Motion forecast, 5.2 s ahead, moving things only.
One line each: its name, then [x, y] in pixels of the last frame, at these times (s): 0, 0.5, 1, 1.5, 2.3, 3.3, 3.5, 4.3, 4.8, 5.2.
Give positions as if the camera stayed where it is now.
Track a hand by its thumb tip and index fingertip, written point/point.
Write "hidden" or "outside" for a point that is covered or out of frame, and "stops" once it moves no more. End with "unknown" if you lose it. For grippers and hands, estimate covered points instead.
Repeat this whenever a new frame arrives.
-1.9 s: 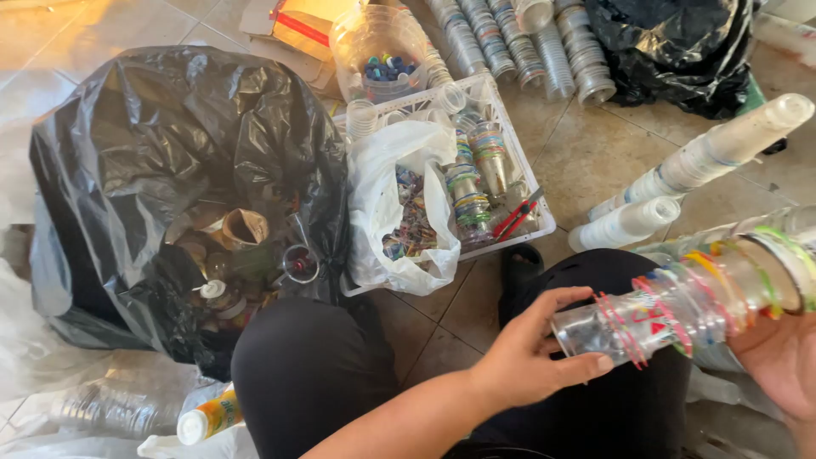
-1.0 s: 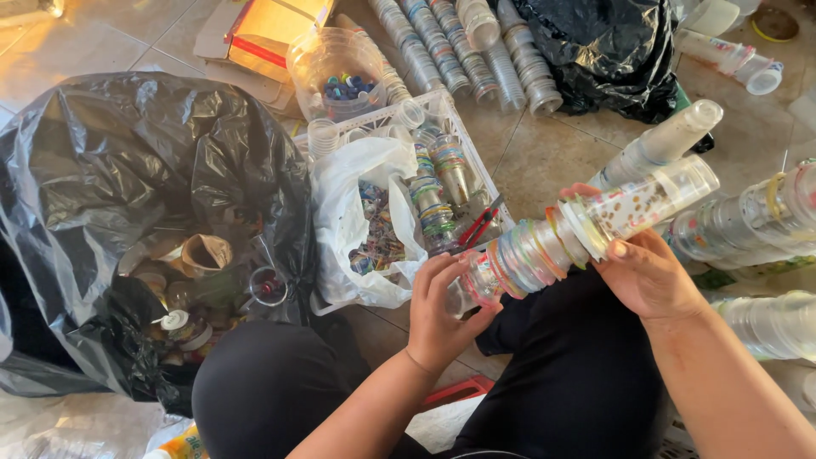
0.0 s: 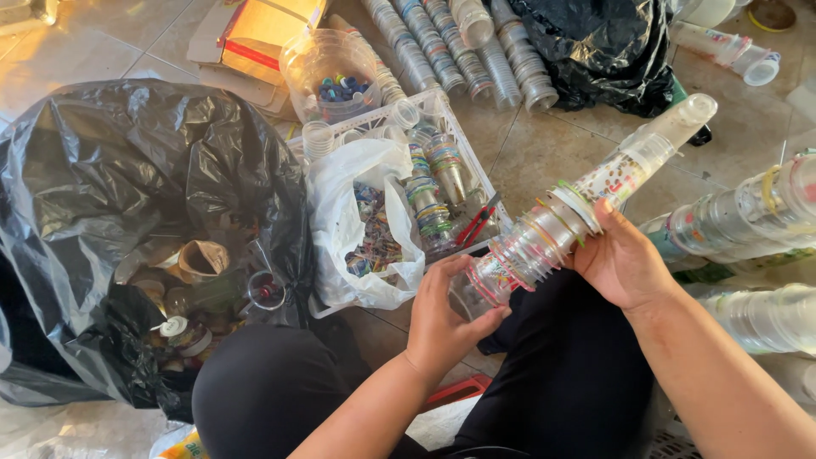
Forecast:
stack of clear plastic cups with colorful rims: [564, 219] [675, 250] outside [713, 390] [643, 373] hidden hidden hidden hidden hidden
red utility knife: [477, 223] [477, 223] [477, 223] [477, 223] [477, 223] [476, 219] [475, 215] [449, 218] [443, 224] [444, 215]
white plastic bag of lid scraps: [363, 226] [363, 226] [363, 226] [363, 226] [363, 226] [363, 226] [363, 226] [357, 196] [366, 220] [367, 219]
left hand: [502, 310]/[466, 262] [553, 346]/[518, 274] [694, 384]/[676, 300] [665, 362]/[676, 310] [456, 263]/[456, 239] [386, 219]/[384, 202] [394, 220]/[393, 200] [412, 243]/[407, 233] [451, 272]/[446, 269] [433, 230]/[420, 251]
right hand: [603, 208]/[562, 196] [741, 258]/[647, 210] outside [729, 414]/[724, 377] [627, 395]/[675, 369] [477, 215]/[496, 217] [475, 213]/[491, 214] [451, 238]/[455, 227] [442, 239]/[446, 234] [439, 226]/[444, 223]

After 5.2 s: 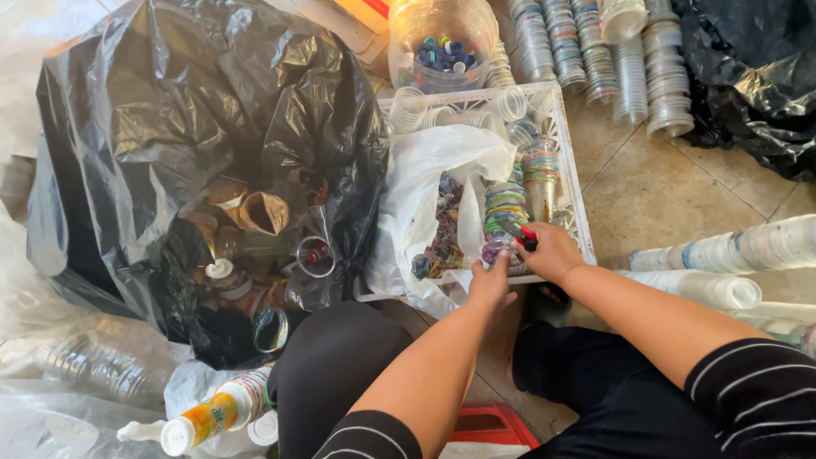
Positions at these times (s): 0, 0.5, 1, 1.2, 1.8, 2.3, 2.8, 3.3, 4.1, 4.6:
red utility knife: [528, 237] [543, 233] [491, 233] [496, 249] [471, 275] [498, 269] [492, 285] [466, 327] [485, 328] [461, 294]
clear plastic cup with purple rim: [497, 254] [512, 261] [433, 263] [412, 273] [435, 312] [435, 286] [417, 239] [408, 242] [419, 229] [412, 232]
white plastic bag of lid scraps: [440, 214] [440, 214] [441, 222] [437, 230] [437, 234] [440, 221] [417, 255] stops
left hand: [509, 250]/[482, 263] [526, 271]/[498, 276] [449, 268]/[422, 253] [426, 279]/[388, 260] [449, 311]/[408, 286] [432, 284]/[409, 276] [430, 269]/[408, 233] [415, 270]/[392, 208] [408, 242]/[417, 194] [401, 236]/[407, 200]
right hand: [514, 245]/[521, 242] [536, 242]/[543, 235] [476, 250]/[495, 234] [491, 262]/[505, 249] [467, 282]/[473, 267] [501, 287]/[501, 266] [478, 267]/[469, 226] [451, 297]/[440, 270] [457, 290]/[435, 254] [443, 288]/[428, 253]

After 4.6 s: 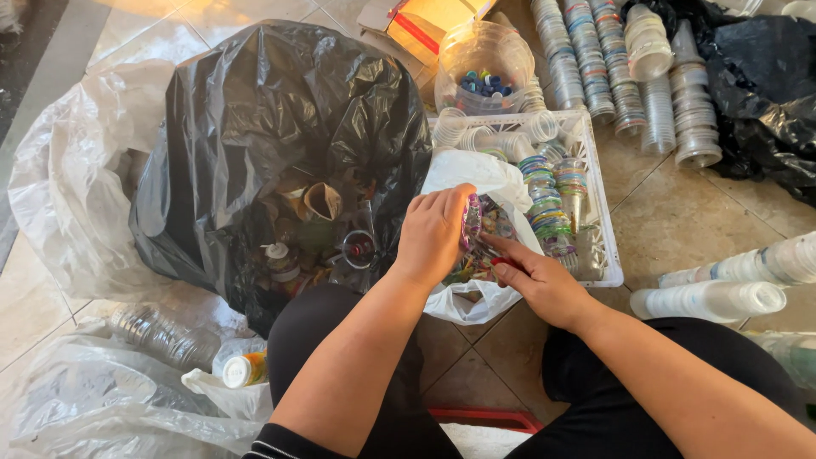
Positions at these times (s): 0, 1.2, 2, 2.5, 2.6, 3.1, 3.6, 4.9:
clear plastic cup with purple rim: [467, 223] [464, 228] [464, 240] [464, 233] [465, 229] stops
left hand: [463, 220]/[473, 187] [472, 243]/[464, 205] [466, 255]/[466, 218] [475, 263]/[468, 215] [487, 260]/[458, 204] [488, 257]/[468, 197] [480, 254]/[465, 207] [479, 255]/[470, 204]
right hand: [494, 267]/[482, 239] [496, 267]/[484, 239] [497, 274]/[483, 247] [496, 264]/[479, 239] [499, 260]/[484, 238] [499, 263]/[485, 233] [500, 261]/[483, 237] [510, 261]/[494, 228]

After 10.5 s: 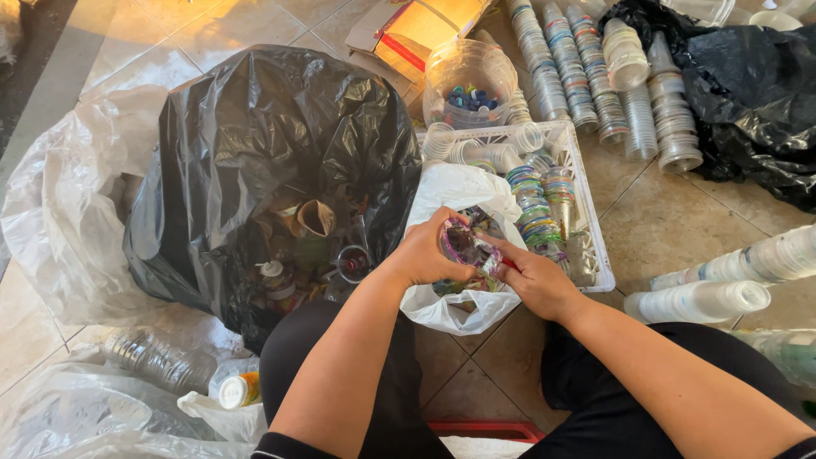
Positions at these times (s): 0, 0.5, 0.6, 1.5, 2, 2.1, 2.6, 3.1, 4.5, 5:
red utility knife: [506, 264] [498, 260] [498, 263] [504, 267] [524, 284] [527, 285] [499, 265] [502, 263] [503, 260] [534, 295]
left hand: [478, 275]/[466, 225] [477, 261]/[461, 199] [479, 264]/[454, 205] [465, 275]/[462, 231] [481, 270]/[460, 222] [477, 269]/[464, 214] [470, 264]/[459, 210] [472, 265]/[462, 217] [473, 259]/[459, 219] [479, 271]/[464, 208]
right hand: [494, 267]/[476, 237] [494, 262]/[474, 239] [491, 268]/[476, 239] [493, 273]/[474, 244] [505, 255]/[485, 236] [509, 251]/[490, 235] [493, 269]/[474, 238] [491, 268]/[475, 237] [486, 261]/[471, 237] [498, 261]/[498, 243]

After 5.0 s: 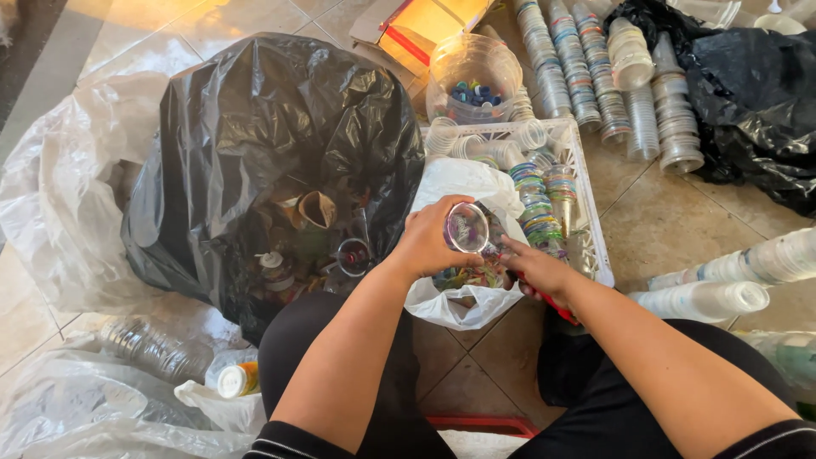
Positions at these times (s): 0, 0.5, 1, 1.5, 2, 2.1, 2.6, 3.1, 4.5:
red utility knife: [537, 291] [520, 264] [517, 265] [516, 261] [530, 229] [543, 259] [544, 255] [540, 267] [543, 282]
clear plastic cup with purple rim: [467, 228] [467, 229] [475, 254] [472, 233] [467, 223] [468, 223] [488, 227] [480, 224] [474, 240]
left hand: [483, 264]/[470, 201] [476, 264]/[469, 205] [475, 284]/[477, 230] [482, 266]/[477, 210] [474, 257]/[472, 197] [473, 255]/[468, 195] [480, 220]/[468, 202] [481, 228]/[466, 199] [487, 240]/[470, 217]
right hand: [502, 256]/[502, 238] [505, 267]/[498, 247] [504, 278]/[510, 251] [500, 266]/[494, 241] [524, 225]/[515, 203] [530, 226]/[518, 209] [514, 235]/[515, 238] [511, 240]/[512, 229] [503, 246]/[491, 219]

